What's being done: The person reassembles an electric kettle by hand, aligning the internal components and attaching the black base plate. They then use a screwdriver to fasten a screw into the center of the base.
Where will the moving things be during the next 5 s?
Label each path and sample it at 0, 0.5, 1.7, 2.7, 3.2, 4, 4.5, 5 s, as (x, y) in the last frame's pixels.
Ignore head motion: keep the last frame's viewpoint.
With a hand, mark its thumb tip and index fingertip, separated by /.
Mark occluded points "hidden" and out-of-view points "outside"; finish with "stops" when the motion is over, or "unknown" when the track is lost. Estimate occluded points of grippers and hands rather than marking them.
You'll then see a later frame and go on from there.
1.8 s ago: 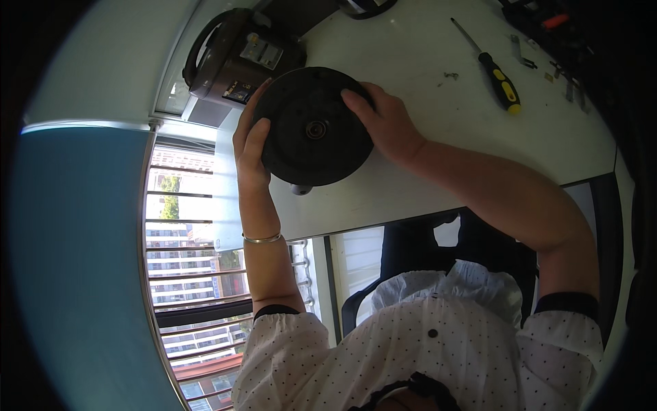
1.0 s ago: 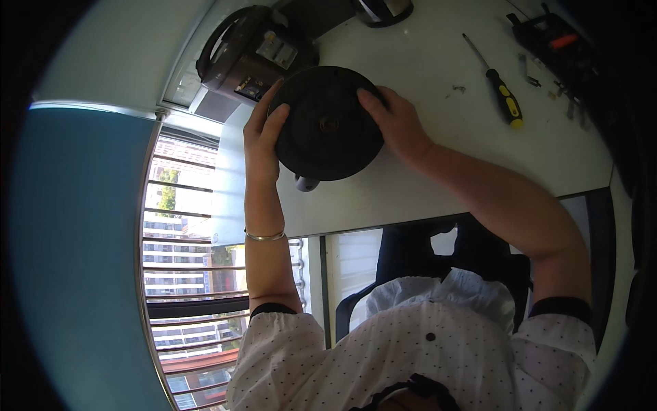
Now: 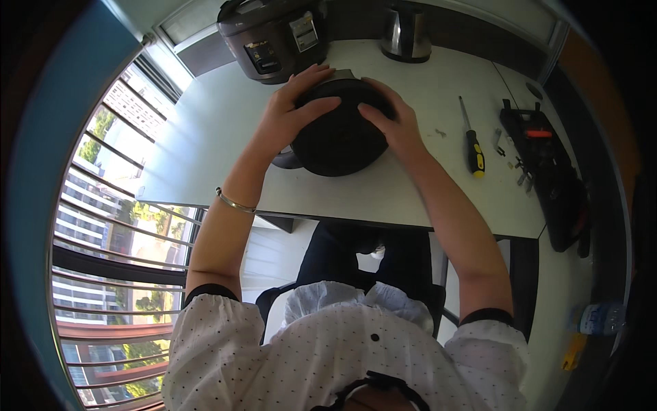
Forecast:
steel electric kettle with round black base plate: (339, 125) (338, 123) (353, 112) (349, 113) (353, 114) (355, 116) (366, 106) (361, 108)
left hand: (331, 102)/(329, 74) (323, 159)/(284, 116) (319, 128)/(301, 93) (317, 128)/(301, 96) (320, 129)/(303, 95) (323, 129)/(306, 94) (335, 118)/(318, 81) (335, 117)/(314, 79)
right hand: (357, 108)/(365, 81) (363, 105)/(373, 84) (377, 87)/(391, 83) unknown

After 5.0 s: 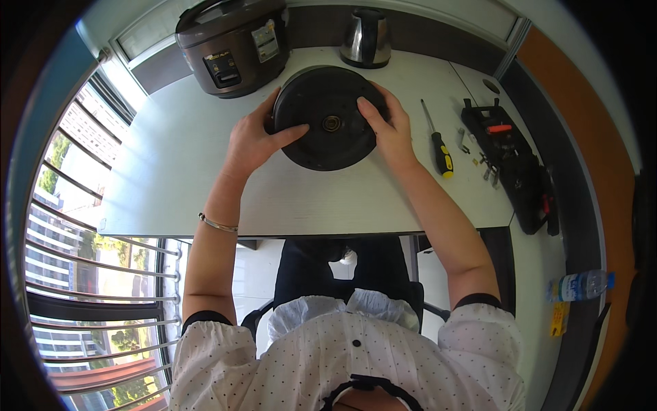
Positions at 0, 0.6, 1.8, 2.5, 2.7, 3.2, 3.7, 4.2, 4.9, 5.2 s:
steel electric kettle with round black base plate: (330, 119) (331, 116) (334, 112) (328, 112) (329, 114) (334, 113) (334, 114) (332, 111) stops
left hand: (304, 130)/(278, 91) (306, 122)/(284, 89) (313, 112)/(288, 91) (304, 109)/(287, 96) (306, 111)/(290, 97) (312, 111)/(293, 96) (311, 116)/(289, 95) (312, 114)/(289, 91) (313, 104)/(286, 90) (310, 106)/(284, 91)
right hand: (361, 99)/(365, 85) (356, 94)/(364, 85) (362, 89)/(366, 84) (355, 91)/(361, 84) (354, 92)/(361, 84) (364, 89)/(365, 84) (360, 92)/(363, 82) (357, 90)/(364, 79) (355, 81)/(367, 75) (350, 86)/(363, 73)

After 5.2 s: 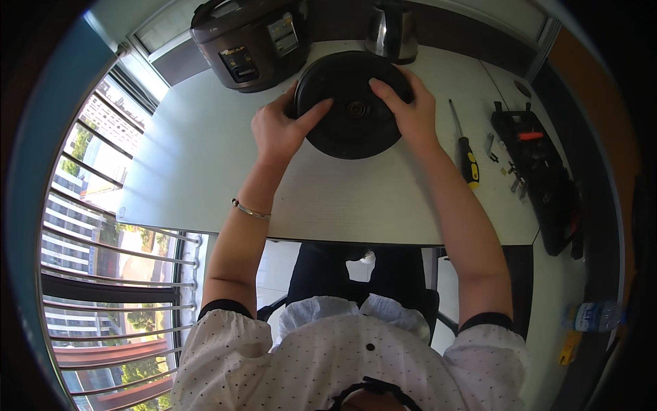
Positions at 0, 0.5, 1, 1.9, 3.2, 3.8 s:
left hand: (328, 104)/(302, 87) (334, 103)/(307, 83) (323, 127)/(300, 84) (320, 126)/(302, 85) (319, 118)/(307, 98) (318, 116)/(306, 93)

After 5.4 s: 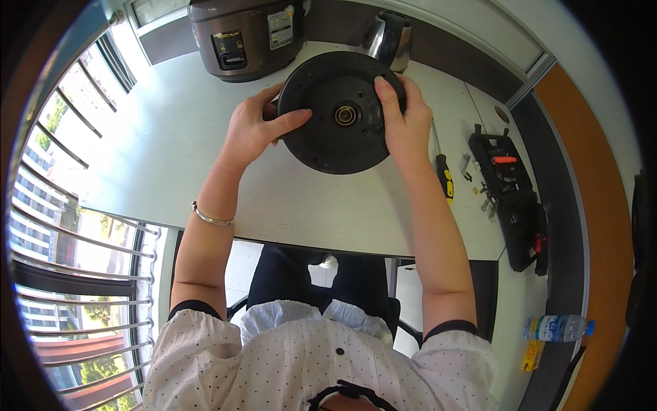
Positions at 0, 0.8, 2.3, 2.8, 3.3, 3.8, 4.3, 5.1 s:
steel electric kettle with round black base plate: (343, 113) (340, 117) (348, 116) (344, 115) (345, 117) (343, 122) (339, 117) (328, 107)
left hand: (305, 114)/(295, 93) (310, 113)/(305, 99) (320, 107)/(304, 105) (315, 107)/(302, 106) (318, 111)/(305, 107) (324, 110)/(305, 108) (317, 107)/(298, 103) (305, 95)/(292, 105)
right hand: (377, 80)/(389, 77) (369, 86)/(383, 81) (380, 85)/(389, 81) (371, 86)/(386, 83) (365, 94)/(384, 82) (369, 94)/(378, 86) (381, 91)/(379, 83) (365, 101)/(379, 76)

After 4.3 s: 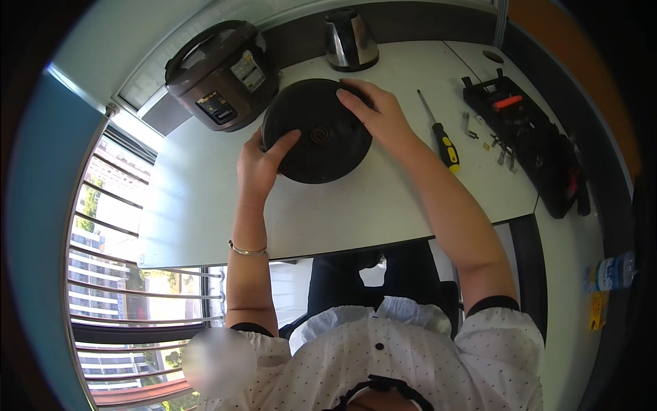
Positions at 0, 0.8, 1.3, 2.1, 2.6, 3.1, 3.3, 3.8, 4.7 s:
steel electric kettle with round black base plate: (318, 132) (305, 126) (309, 132) (308, 139) (310, 138) (312, 135) (313, 134) (317, 131) (320, 131)
left hand: (294, 131)/(284, 132) (279, 126)/(279, 136) (285, 134)/(280, 139) (295, 135)/(264, 105) (295, 130)/(266, 104) (299, 120)/(278, 93) (300, 119)/(278, 92) (303, 116)/(281, 91) (310, 117)/(286, 91)
right hand: (339, 94)/(341, 85) (329, 109)/(337, 79) (318, 108)/(328, 84) (318, 116)/(326, 93) (317, 114)/(327, 93) (320, 109)/(327, 87) (320, 107)/(328, 86) (322, 102)/(332, 83) (325, 101)/(337, 85)

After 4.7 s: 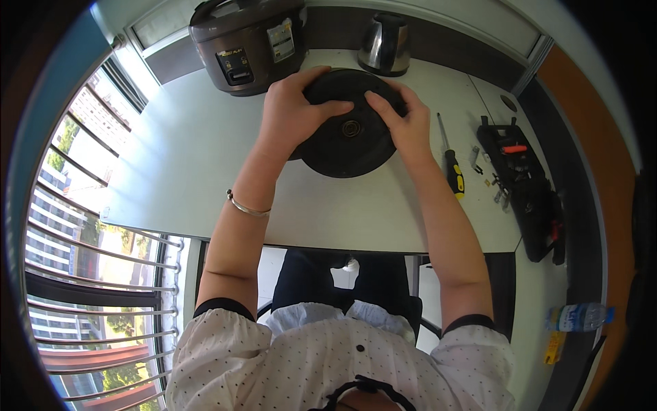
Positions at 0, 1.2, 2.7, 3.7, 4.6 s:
steel electric kettle with round black base plate: (349, 123) (335, 110) (336, 114) (337, 115) (340, 119)
left hand: (346, 106)/(327, 72) (326, 89)/(313, 63) (327, 94)/(311, 64) (327, 98)/(309, 66) (330, 101)/(313, 69)
right hand: (367, 96)/(378, 85) (394, 96)/(388, 94) (355, 129)/(372, 102) (356, 134)/(372, 103) (418, 138)/(419, 130)

